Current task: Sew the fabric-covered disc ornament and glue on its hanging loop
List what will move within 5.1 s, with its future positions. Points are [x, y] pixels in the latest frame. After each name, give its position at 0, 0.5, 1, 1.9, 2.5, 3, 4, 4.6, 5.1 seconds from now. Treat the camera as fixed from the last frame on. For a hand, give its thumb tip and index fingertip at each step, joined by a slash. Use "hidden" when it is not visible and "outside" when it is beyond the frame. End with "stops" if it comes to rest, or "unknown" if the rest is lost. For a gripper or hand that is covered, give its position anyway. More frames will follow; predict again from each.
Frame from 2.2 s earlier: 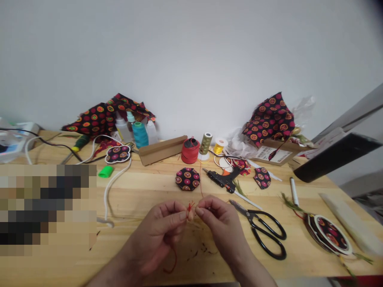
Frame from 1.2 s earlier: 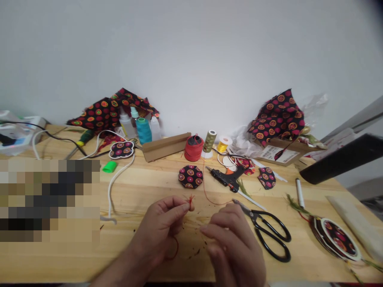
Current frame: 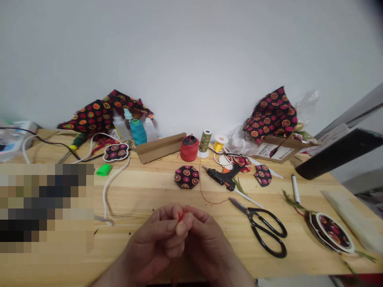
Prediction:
short red cord loop: [181, 217] [181, 218] [185, 216] [191, 207] [191, 206] [194, 212] [196, 212] [197, 213] [199, 215]
left hand: [181, 225]/[178, 226] [181, 228]/[178, 229] [184, 226]/[182, 225] [191, 209]/[190, 216] [190, 211]/[187, 218] [193, 215]/[192, 222] [196, 211]/[196, 219] [199, 214]/[199, 219] [198, 217]/[199, 220]
right hand: [188, 217]/[183, 212] [192, 220]/[188, 211] [194, 214]/[192, 219] [205, 215]/[199, 216] [202, 221]/[198, 225] [206, 226]/[196, 231] [205, 210]/[205, 214] [208, 212]/[206, 219] [210, 212]/[208, 220]

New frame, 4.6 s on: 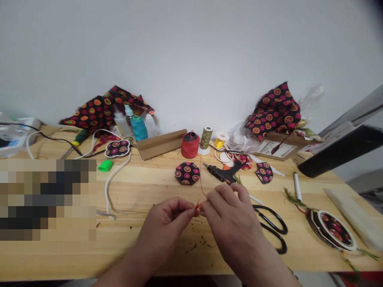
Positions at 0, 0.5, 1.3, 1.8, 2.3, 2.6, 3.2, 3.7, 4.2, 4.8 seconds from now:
right hand: [208, 207]/[206, 213] [210, 207]/[207, 215] [204, 212]/[208, 217] [203, 213]/[206, 216] [204, 212]/[207, 216] [204, 213]/[208, 217] [204, 211]/[205, 217] [205, 208]/[201, 212] [209, 205]/[204, 213] [208, 205]/[202, 213]

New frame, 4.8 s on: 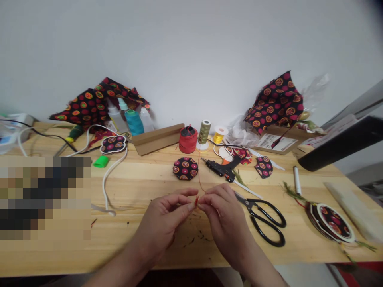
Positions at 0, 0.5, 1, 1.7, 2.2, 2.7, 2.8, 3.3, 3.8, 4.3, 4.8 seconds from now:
right hand: [205, 201]/[199, 209] [204, 202]/[200, 208] [202, 203]/[199, 207] [203, 206]/[200, 208] [204, 205]/[198, 209] [203, 205]/[196, 208] [204, 204]/[197, 205] [202, 202]/[197, 208] [204, 212]/[196, 221] [194, 203]/[195, 221] [194, 208]/[198, 220]

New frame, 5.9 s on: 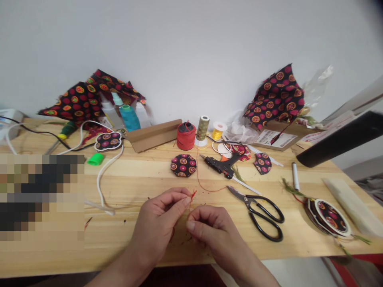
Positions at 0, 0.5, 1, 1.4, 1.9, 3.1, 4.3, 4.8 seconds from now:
short red cord loop: [192, 197] [194, 200] [194, 195] [195, 200] [196, 198] [191, 194] [193, 200] [196, 203]
left hand: [190, 197]/[191, 202] [190, 200]/[193, 206] [191, 196]/[194, 198] [194, 200]/[197, 209] [196, 203]/[198, 211] [194, 200]/[193, 200] [188, 196]/[197, 200] [197, 204]/[200, 205]
right hand: [189, 224]/[194, 236] [190, 226]/[200, 239] [203, 201]/[200, 205] [201, 196]/[201, 203] [203, 195]/[199, 194] [191, 212]/[194, 230] [201, 192]/[200, 200] [200, 197]/[202, 206]

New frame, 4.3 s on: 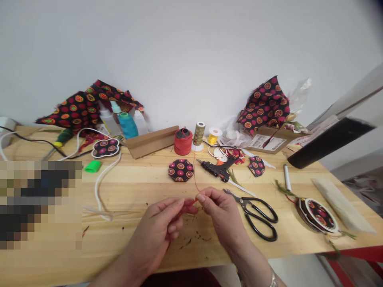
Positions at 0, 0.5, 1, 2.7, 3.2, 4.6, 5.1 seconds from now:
short red cord loop: [191, 204] [195, 207] [186, 196] [185, 192] [182, 196] [185, 198] [186, 198]
large black-handled scissors: [251, 208] [251, 208] [247, 206] [285, 216] [218, 215] [206, 220] [210, 223]
left hand: [187, 200]/[196, 204] [195, 208]/[198, 208] [185, 201]/[187, 201] [184, 196]/[185, 194] [179, 201]/[182, 197] [184, 200]/[188, 197] [187, 199]/[188, 197]
right hand: [199, 196]/[198, 204] [198, 201]/[200, 210] [245, 202]/[240, 196] [276, 227]/[281, 209] [217, 224]/[223, 205] [196, 234]/[204, 232] [202, 251]/[207, 237]

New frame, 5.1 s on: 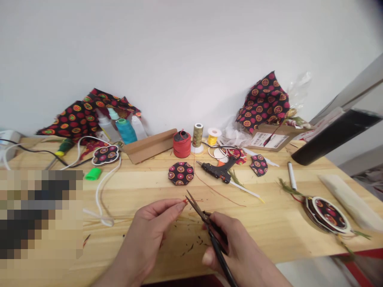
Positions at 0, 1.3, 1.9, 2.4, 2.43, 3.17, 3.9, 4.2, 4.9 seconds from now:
short red cord loop: [185, 203] [184, 207] [181, 201] [175, 196] [175, 195] [188, 182] [189, 185] [189, 185] [187, 188]
large black-handled scissors: [210, 229] [206, 230] [268, 201] [277, 200] stops
left hand: [186, 204]/[188, 201] [186, 209]/[192, 202] [179, 204]/[183, 207] [172, 197]/[175, 203] [173, 195]/[175, 202] [185, 182]/[189, 188] [184, 181]/[194, 188] [185, 181]/[194, 186] [185, 183]/[192, 193]
right hand: [203, 258]/[208, 243] [205, 249]/[208, 254] [253, 203]/[262, 208] [283, 202]/[293, 213] [281, 198]/[290, 209] [189, 181]/[184, 174] [194, 178]/[194, 185] [196, 177]/[196, 184] [198, 173]/[200, 181]

